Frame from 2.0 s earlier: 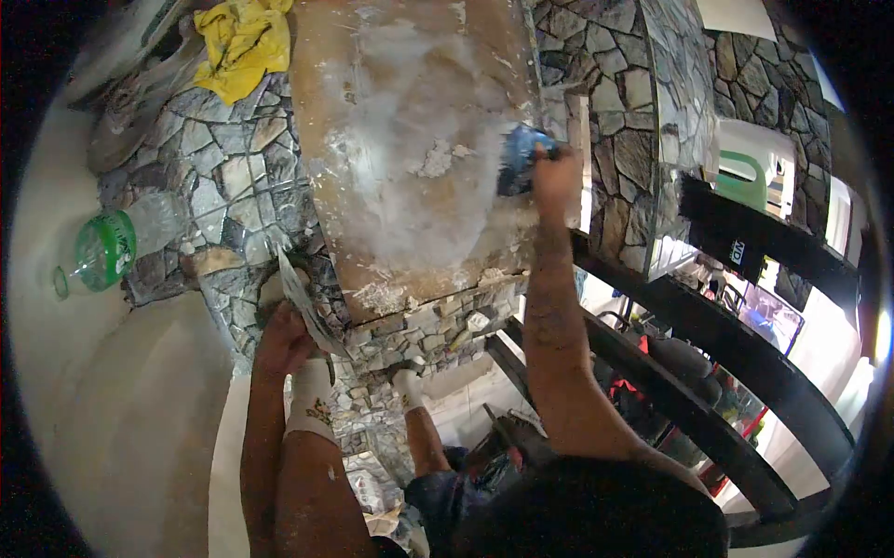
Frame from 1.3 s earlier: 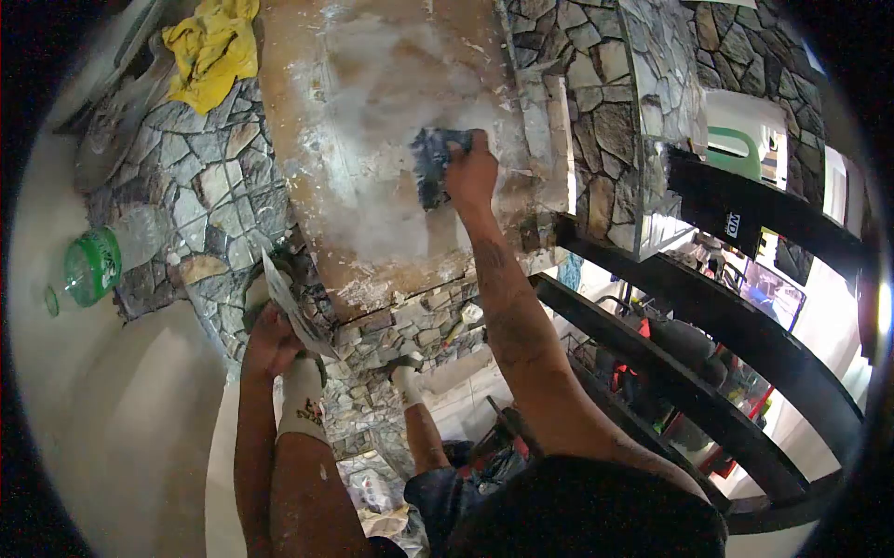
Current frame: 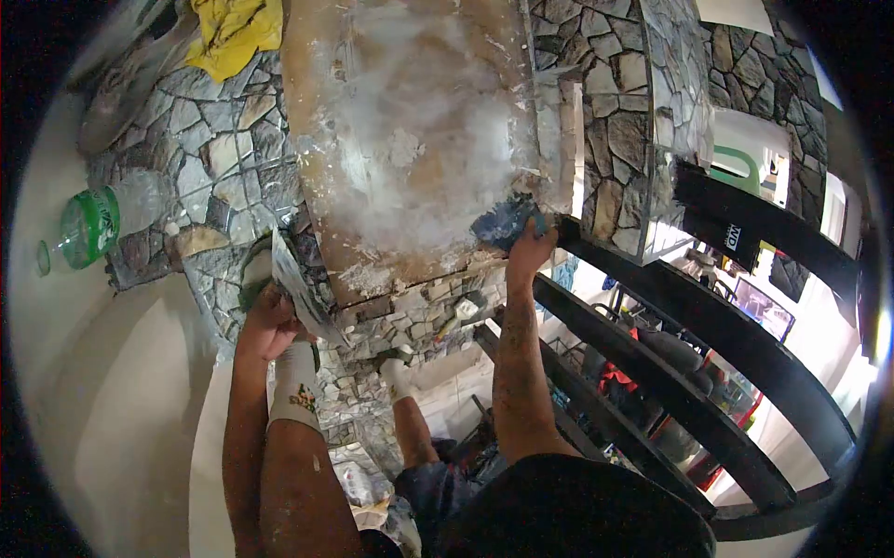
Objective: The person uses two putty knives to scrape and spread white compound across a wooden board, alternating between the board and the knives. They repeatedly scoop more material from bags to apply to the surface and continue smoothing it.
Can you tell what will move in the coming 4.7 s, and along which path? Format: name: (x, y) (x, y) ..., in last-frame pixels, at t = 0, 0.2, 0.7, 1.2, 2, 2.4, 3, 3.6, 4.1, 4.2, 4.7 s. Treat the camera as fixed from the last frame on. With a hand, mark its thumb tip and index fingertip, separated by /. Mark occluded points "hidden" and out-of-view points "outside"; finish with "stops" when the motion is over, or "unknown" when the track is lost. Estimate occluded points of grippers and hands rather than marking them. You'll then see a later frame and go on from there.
dark blue putty knife: (504, 223) (441, 177) (449, 204) (447, 194) (472, 200) (478, 176) (475, 183) (518, 187) (457, 174) (434, 201) (405, 199)
putty knife with white-smeared blade: (298, 287) (305, 286) (412, 181) (411, 158) (400, 205) (448, 202) (436, 151) (379, 182) (401, 208) (392, 209) (389, 215)
left hand: (285, 297)/(296, 277) (292, 298)/(303, 276) (385, 211)/(381, 190) (401, 181)/(399, 160) (384, 223)/(383, 215) (419, 242)/(419, 236) (417, 189)/(411, 185) (388, 218)/(387, 214) (412, 257)/(414, 244) (405, 260)/(413, 244) (409, 277)/(414, 260)
right hand: (529, 215)/(538, 217) (457, 168)/(479, 165) (452, 203)/(460, 199) (453, 207)/(466, 198) (474, 236)/(470, 229) (484, 231)/(483, 224) (481, 230)/(484, 230) (547, 214)/(546, 206) (491, 191)/(486, 188) (483, 221)/(475, 221) (444, 223)/(444, 221)

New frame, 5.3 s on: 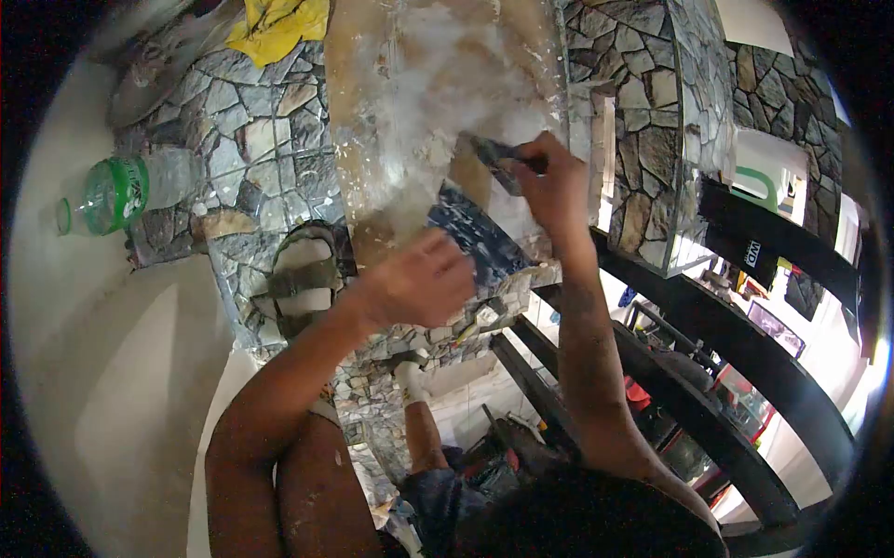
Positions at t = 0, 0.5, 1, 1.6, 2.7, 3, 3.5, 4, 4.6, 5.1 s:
dark blue putty knife: (494, 159) (500, 198) (507, 189) (550, 202) (519, 219) (471, 281) (430, 300) (425, 296) stops
putty knife with white-smeared blade: (475, 237) (451, 177) (427, 151) (438, 173) (383, 199) (386, 368) (373, 361) (368, 369) stops
left hand: (438, 291)/(467, 276) (436, 201)/(421, 174) (421, 170)/(407, 150) (432, 189)/(410, 162) (367, 207)/(360, 204) (376, 357)/(383, 335) (364, 357)/(386, 328) (357, 335)/(382, 306) (355, 339)/(374, 315) (358, 338)/(369, 327)
right hand: (509, 165)/(519, 162) (521, 195)/(550, 207) (525, 210)/(526, 213) (568, 211)/(576, 207) (537, 244)/(538, 236) (468, 316)/(451, 306) (436, 330)/(420, 317) (426, 324)/(411, 304) (412, 319)/(397, 302) (411, 317)/(397, 295)

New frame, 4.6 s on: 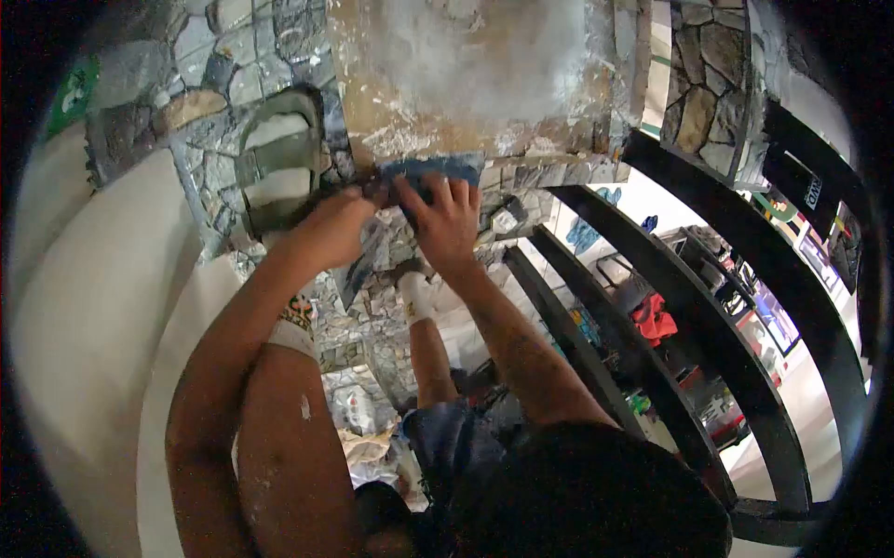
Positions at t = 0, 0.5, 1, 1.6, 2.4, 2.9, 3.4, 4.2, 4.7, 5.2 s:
dark blue putty knife: (432, 174) (435, 174) (451, 120) (430, 98) (425, 111) (373, 78) (393, 50) (482, 66) (488, 85) (553, 82)
putty knife with white-smeared blade: (358, 268) (357, 265) (360, 266) (357, 268) (363, 266) (362, 272) (363, 268) (368, 270) (380, 254) (378, 249)
left hand: (345, 231)/(371, 201) (348, 228)/(364, 215) (347, 232)/(371, 210) (346, 233)/(381, 193) (353, 235)/(389, 180) (353, 233)/(386, 202) (352, 241)/(387, 183) (351, 237)/(390, 183) (370, 241)/(386, 198) (368, 233)/(393, 167)
right hand: (420, 204)/(400, 180) (419, 202)/(401, 171) (441, 139)/(426, 99) (418, 118)/(403, 82) (421, 133)/(415, 120) (358, 90)/(360, 83) (372, 56)/(379, 51) (507, 99)/(495, 80) (486, 118)/(498, 100) (557, 103)/(586, 102)

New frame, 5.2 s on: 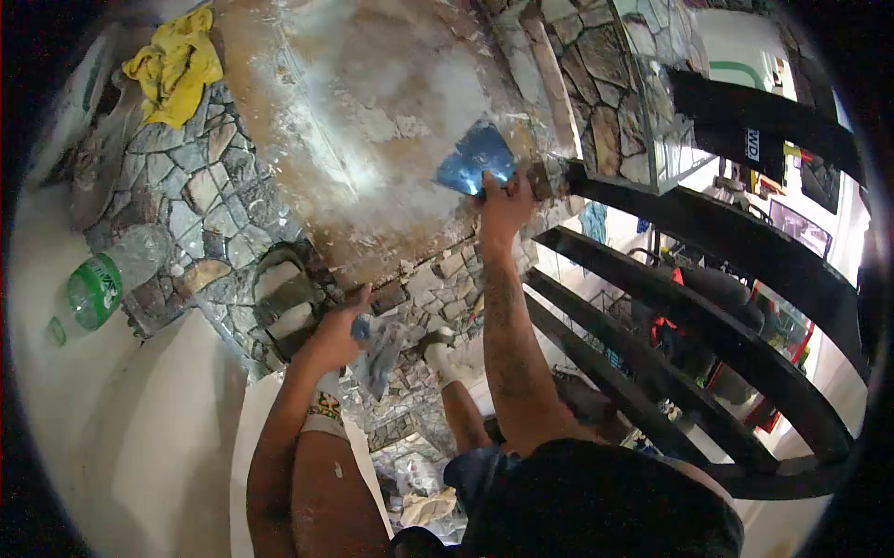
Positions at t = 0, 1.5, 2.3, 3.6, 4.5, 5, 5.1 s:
dark blue putty knife: (476, 159) (508, 111) (494, 71) (327, 30) (263, 109) (356, 43) (385, 50)
left hand: (367, 343)/(369, 287) (361, 349)/(370, 314) stops
right hand: (485, 178)/(512, 164) (525, 114)/(540, 99) (507, 78)/(520, 57) (344, 9)/outside (255, 84)/(233, 90) (362, 16)/(342, 9) (402, 28)/(388, 21)

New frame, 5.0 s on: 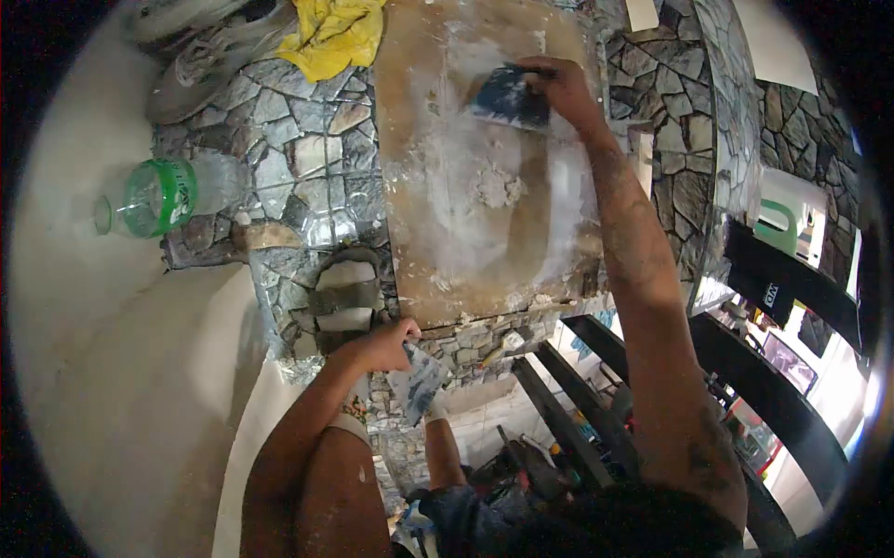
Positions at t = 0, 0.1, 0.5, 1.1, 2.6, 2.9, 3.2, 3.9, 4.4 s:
dark blue putty knife: (511, 98) (523, 112) (569, 160) (530, 198) (523, 215) (514, 216) (494, 213) (564, 446) outside
putty knife with white-smeared blade: (418, 381) (417, 379) (425, 379) (431, 369) (417, 202) (436, 197) (436, 194) (529, 452) outside
left hand: (407, 367)/(415, 335) (407, 372)/(415, 336) (412, 373)/(424, 329) (419, 366)/(431, 319) (409, 200)/(402, 185) (424, 187)/(413, 166) (430, 183)/(419, 166) (520, 462)/(513, 447) outside
right hand: (527, 76)/(514, 61) (546, 101)/(536, 88) (586, 163)/(589, 149) (565, 191)/(571, 179) (537, 229)/(555, 209) (528, 227)/(547, 205) (505, 223)/(525, 200) (574, 456)/(589, 427) outside

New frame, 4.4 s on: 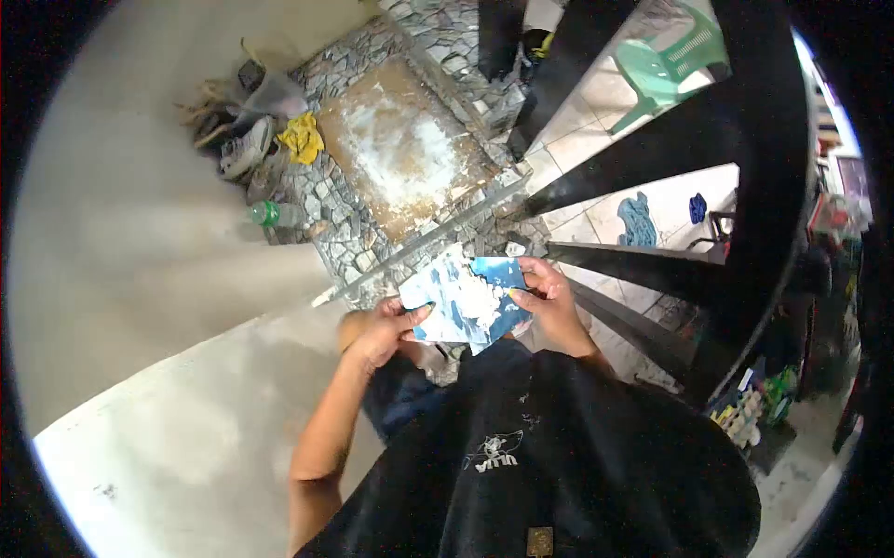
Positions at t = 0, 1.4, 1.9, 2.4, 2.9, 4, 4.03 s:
dark blue putty knife: (497, 293) outside outside outside outside outside outside
putty knife with white-smeared blade: (440, 300) (489, 488) outside outside outside outside outside
left hand: (426, 311)/(430, 302) (474, 493)/(493, 472) outside outside outside outside outside
right hand: (513, 295)/(511, 263) outside outside outside outside outside outside

